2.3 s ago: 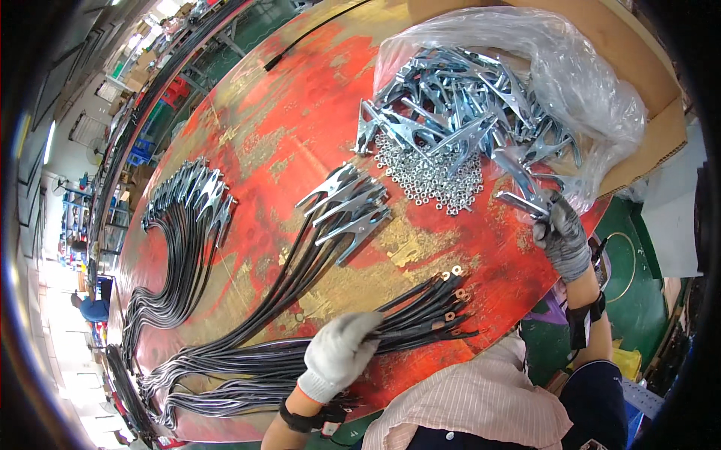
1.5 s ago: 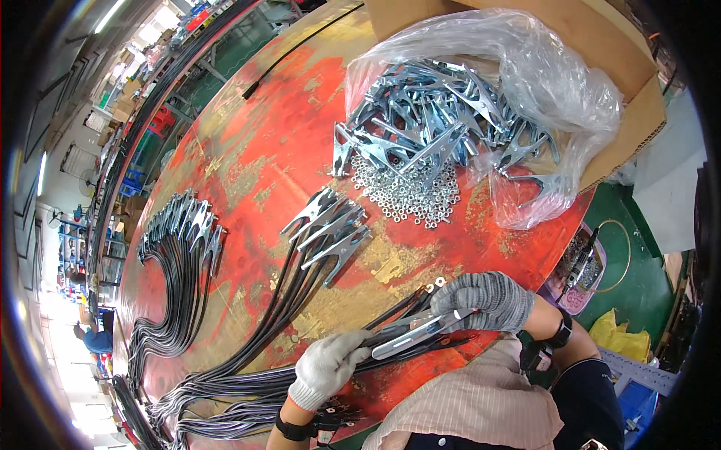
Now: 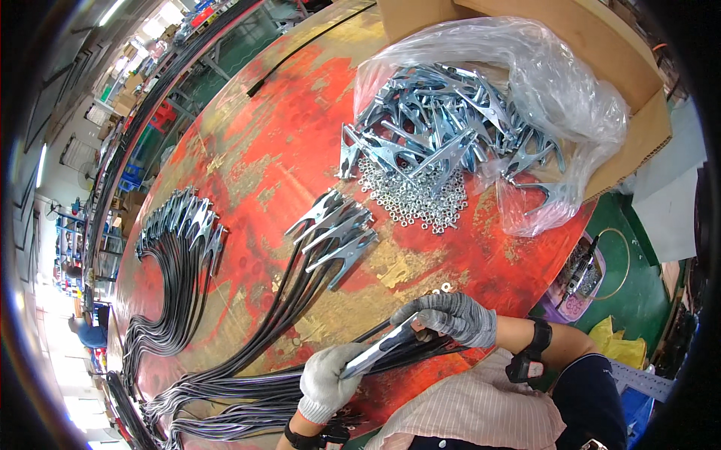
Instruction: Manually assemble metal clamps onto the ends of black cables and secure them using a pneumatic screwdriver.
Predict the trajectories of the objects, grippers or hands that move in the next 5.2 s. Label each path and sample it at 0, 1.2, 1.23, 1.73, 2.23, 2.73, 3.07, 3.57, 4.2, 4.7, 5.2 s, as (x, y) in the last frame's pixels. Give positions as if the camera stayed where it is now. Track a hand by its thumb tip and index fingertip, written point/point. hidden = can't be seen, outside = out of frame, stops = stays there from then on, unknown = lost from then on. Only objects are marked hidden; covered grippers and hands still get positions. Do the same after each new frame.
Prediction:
silver metal spring clamp: (383, 346) (389, 293) (390, 294) (390, 294) (388, 295) (387, 295) (387, 294) (391, 291) (366, 252) (364, 245) (350, 256)
silver metal spring clamp: (550, 196) (550, 196) (550, 196) (550, 196) (550, 196) (550, 196) (550, 196) (550, 196) (545, 187) (550, 200) (556, 214)
black cable with copper lug: (268, 373) (270, 351) (270, 351) (275, 350) (272, 352) (272, 353) (271, 352) (273, 349) (264, 347) (246, 355) (256, 355)
left hand: (367, 364)/(366, 349) (385, 306)/(402, 282) (384, 306)/(401, 283) (384, 306)/(402, 282) (383, 306)/(400, 282) (383, 306)/(395, 283) (383, 306)/(396, 283) (382, 309)/(395, 283) (363, 274)/(359, 241) (363, 306)/(346, 268) (270, 382)/(260, 372)
right hand: (416, 321)/(396, 323) (417, 225)/(417, 217) (418, 226)/(418, 218) (426, 279)/(424, 266) (422, 285)/(419, 273) (415, 286)/(418, 271) (416, 291)/(412, 272) (431, 300)/(418, 275) (546, 193)/(548, 183) (563, 202)/(564, 185) (570, 214)/(567, 202)

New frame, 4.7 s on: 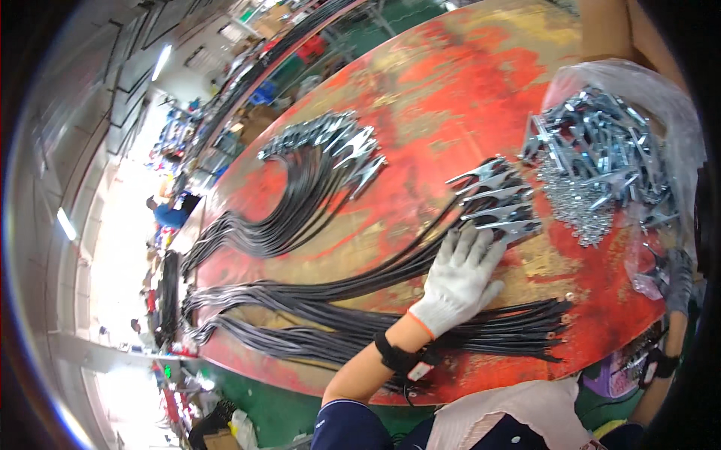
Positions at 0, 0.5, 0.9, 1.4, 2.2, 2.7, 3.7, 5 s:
silver metal spring clamp: (514, 229) (499, 234) stops
silver metal spring clamp: (648, 259) (647, 274) (632, 287) (645, 303) (647, 294) (652, 269) (528, 332) (504, 327)
black cable with copper lug: hidden hidden hidden (338, 319) (381, 314) stops
clear plastic bag: (659, 141) (659, 141) (659, 141) (635, 148) (668, 174) stops
left hand: (488, 284)/(491, 243) (350, 326)/(345, 313) (367, 336)/(354, 316) (337, 322)/(323, 314) (506, 309)/(506, 284) (493, 296)/(495, 281) (476, 339)/(494, 323) (472, 342)/(480, 325)
right hand: (652, 270)/(658, 254) (658, 278)/(658, 266) (629, 306)/(634, 288) (627, 321)/(634, 298) (631, 317)/(642, 288) (645, 277)/(651, 261) (537, 339)/(534, 320) (536, 322)/(519, 309)

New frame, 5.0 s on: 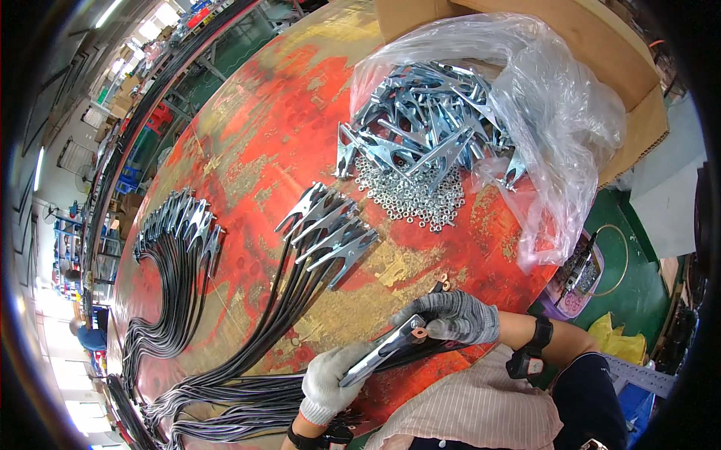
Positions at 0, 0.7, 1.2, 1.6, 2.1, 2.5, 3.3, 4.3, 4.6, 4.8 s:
silver metal spring clamp: (384, 350) (385, 346) (389, 296) (393, 293) (396, 294) (396, 296) (395, 293) (362, 258) stops
black cable with copper lug: (268, 379) (267, 377) (279, 357) (287, 353) (290, 353) (288, 354) (285, 354) (259, 356) stops
left hand: (369, 367)/(368, 349) (368, 363)/(370, 340) (384, 310)/(399, 288) (391, 308)/(409, 284) (390, 310)/(408, 285) (389, 310)/(407, 286) (387, 308)/(403, 282) (339, 311)/(320, 279) (240, 389)/(242, 381) (236, 389)/(238, 383)
right hand: (417, 334)/(396, 324) (417, 307)/(399, 309) (417, 270)/(411, 263) (411, 220)/(412, 210) (432, 279)/(429, 264) (427, 285)/(428, 269) (438, 290)/(431, 276) (488, 142)/(476, 120) (503, 200)/(494, 170) (507, 200)/(500, 170)

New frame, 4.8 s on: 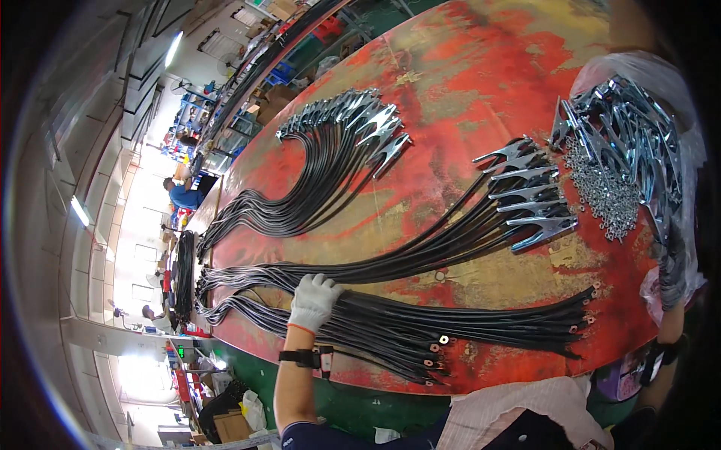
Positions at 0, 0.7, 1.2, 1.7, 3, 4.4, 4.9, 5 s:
silver metal spring clamp: hidden (664, 266) (598, 315) (575, 317) (548, 334) (522, 329) (531, 323) (526, 327)
black cable with copper lug: (349, 295) (411, 295) (409, 297) (408, 299) (421, 299) (410, 298) stops
left hand: (333, 293)/(338, 289) (520, 312)/(514, 303) (505, 309)/(513, 300) (501, 321)/(511, 310) (509, 333)/(518, 324) (496, 342)/(507, 326) (493, 338)/(512, 318) (488, 341)/(509, 322)
right hand: (654, 246)/(659, 217) (659, 287)/(651, 262) (601, 329)/(604, 307) (583, 326)/(579, 306) (563, 338)/(561, 318) (541, 329)/(539, 312) (563, 317)/(552, 297) (557, 321)/(548, 299)

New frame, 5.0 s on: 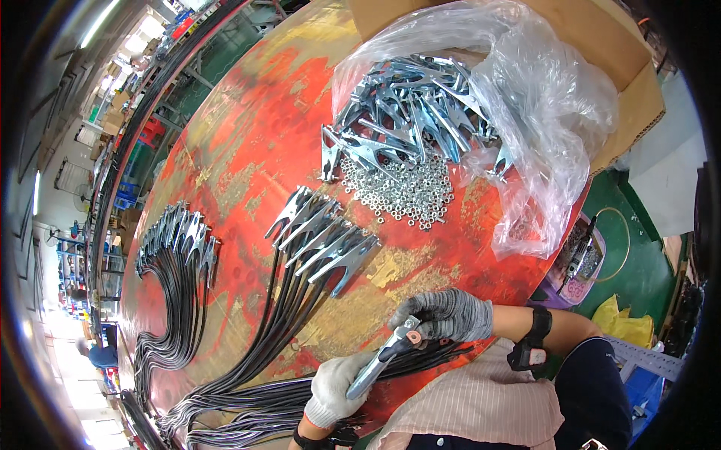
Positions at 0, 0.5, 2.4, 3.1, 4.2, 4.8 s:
silver metal spring clamp: (382, 358) (380, 356) (396, 297) (394, 295) (370, 261) (368, 269)
silver metal spring clamp: (365, 152) (365, 152) (365, 152) (365, 152) (350, 144) (406, 115)
black cable with copper lug: (273, 385) (273, 385) (284, 356) (283, 355) (264, 360) (269, 363)
left hand: (367, 378)/(373, 355) (374, 371)/(373, 355) (388, 309)/(403, 283) (388, 311)/(405, 283) (379, 273)/(364, 241) (277, 384)/(276, 376)
right hand: (411, 336)/(390, 323) (410, 313)/(391, 316) (427, 283)/(429, 269) (419, 296)/(413, 270) (367, 155)/(366, 125) (402, 104)/(400, 88)

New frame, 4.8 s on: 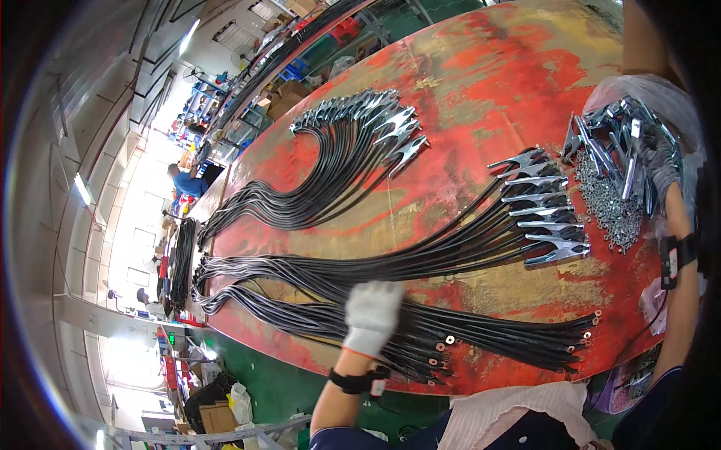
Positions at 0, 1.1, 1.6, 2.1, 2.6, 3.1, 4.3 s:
silver metal spring clamp: (642, 152) (647, 325) (598, 339) (581, 330) (613, 320) (574, 326) (541, 327)
left hand: (393, 299)/(397, 291) (538, 333)/(543, 313) (517, 312)/(524, 302) (518, 328)/(533, 315) (521, 321)/(530, 309) (516, 329)/(529, 318) (514, 335)/(523, 320)
right hand: (639, 140)/(638, 126) (656, 338)/(646, 317) (602, 350)/(611, 330) (586, 346)/(592, 326) (624, 334)/(624, 308) (587, 335)/(584, 316) (571, 328)/(559, 308)

